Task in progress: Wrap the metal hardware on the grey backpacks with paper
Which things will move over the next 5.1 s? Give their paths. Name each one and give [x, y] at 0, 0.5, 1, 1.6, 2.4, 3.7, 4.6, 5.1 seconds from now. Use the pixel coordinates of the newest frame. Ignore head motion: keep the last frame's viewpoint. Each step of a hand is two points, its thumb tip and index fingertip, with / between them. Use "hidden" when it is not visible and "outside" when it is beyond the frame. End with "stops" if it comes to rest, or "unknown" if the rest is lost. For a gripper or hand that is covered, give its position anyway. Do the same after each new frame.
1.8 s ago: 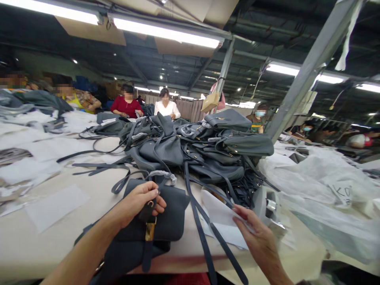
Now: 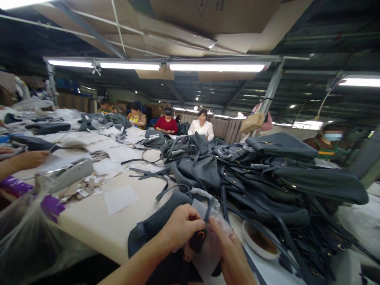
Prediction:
grey backpack with gold buckle: [163, 234] [168, 242] [173, 238] [164, 234] [166, 227] [174, 217] [174, 223] [175, 225]
white wrapping paper sheet: [209, 244] [203, 242] [203, 236] [208, 245] [210, 237] [215, 233] [233, 233] [224, 234]
left hand: [202, 224]/[200, 229] [141, 200]/[135, 211] [133, 217]/[138, 209] [199, 239]/[197, 238] [195, 227]/[196, 229] [214, 217]/[215, 213] [226, 216]/[225, 211] [222, 198]/[220, 206]
right hand: [211, 217]/[203, 221] [206, 217]/[204, 222] [209, 223]/[208, 226] [209, 221]/[205, 224] [212, 205]/[207, 208] [217, 223]/[223, 216] unknown

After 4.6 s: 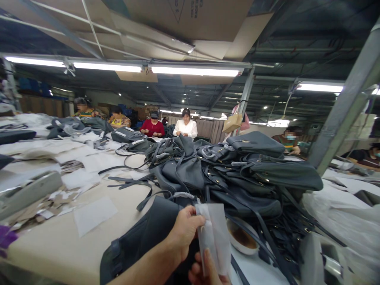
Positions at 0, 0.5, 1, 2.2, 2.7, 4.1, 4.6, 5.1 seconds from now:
grey backpack with gold buckle: [151, 237] [152, 239] [148, 243] [148, 250] [153, 237] [154, 244] [151, 252] [149, 252]
white wrapping paper sheet: [213, 237] [204, 240] [191, 246] [192, 222] [189, 248] [186, 246] [189, 252] [189, 253]
left hand: [205, 221]/[205, 215] [200, 202]/[200, 211] [197, 219]/[194, 216] [190, 222]/[193, 223] [196, 218]/[188, 214] [193, 218]/[192, 225] [190, 224]/[194, 231] [191, 222]/[192, 223]

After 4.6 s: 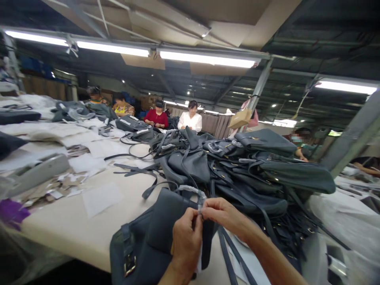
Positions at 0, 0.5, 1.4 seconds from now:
left hand: [199, 215]/[202, 222] [201, 213]/[201, 214] [200, 213]/[188, 211]
right hand: [202, 213]/[208, 221] [203, 215]/[205, 222] [198, 211]/[195, 204]

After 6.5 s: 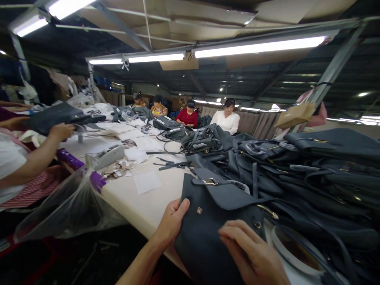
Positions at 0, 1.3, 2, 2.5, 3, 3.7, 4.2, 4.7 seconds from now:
grey backpack with gold buckle: [217, 234] [218, 239] [211, 225] [206, 225] [207, 224] [215, 230] [214, 245] [228, 267]
left hand: [192, 200]/[198, 206] [199, 205]/[205, 206] [188, 204]/[195, 203] [183, 212]/[187, 210] unknown

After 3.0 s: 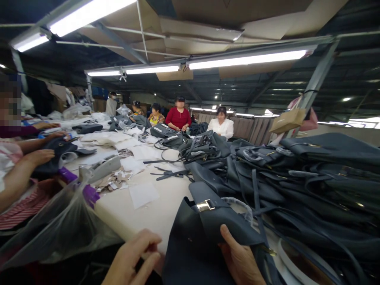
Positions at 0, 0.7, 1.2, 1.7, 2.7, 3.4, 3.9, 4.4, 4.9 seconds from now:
grey backpack with gold buckle: [208, 241] [218, 249] [217, 269] outside outside outside outside outside [224, 274]
right hand: [219, 226]/[222, 219] [228, 239]/[225, 232] [237, 257]/[226, 240] outside outside [303, 283]/outside unknown

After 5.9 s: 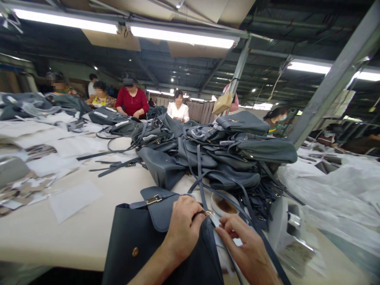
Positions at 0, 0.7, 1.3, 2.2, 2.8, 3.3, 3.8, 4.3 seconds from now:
left hand: [203, 214]/[206, 221] [203, 219]/[209, 228] [202, 218]/[202, 226] [205, 220]/[206, 228] [201, 216]/[199, 224] [203, 217]/[202, 225] [204, 224]/[205, 231] [207, 228]/[211, 237]
right hand: [218, 228]/[222, 235] [214, 217]/[214, 228] [221, 224]/[217, 225] [212, 214]/[215, 224] [221, 224]/[214, 220] [208, 213]/[208, 222] [211, 208]/[213, 217] [214, 228]/[219, 234]

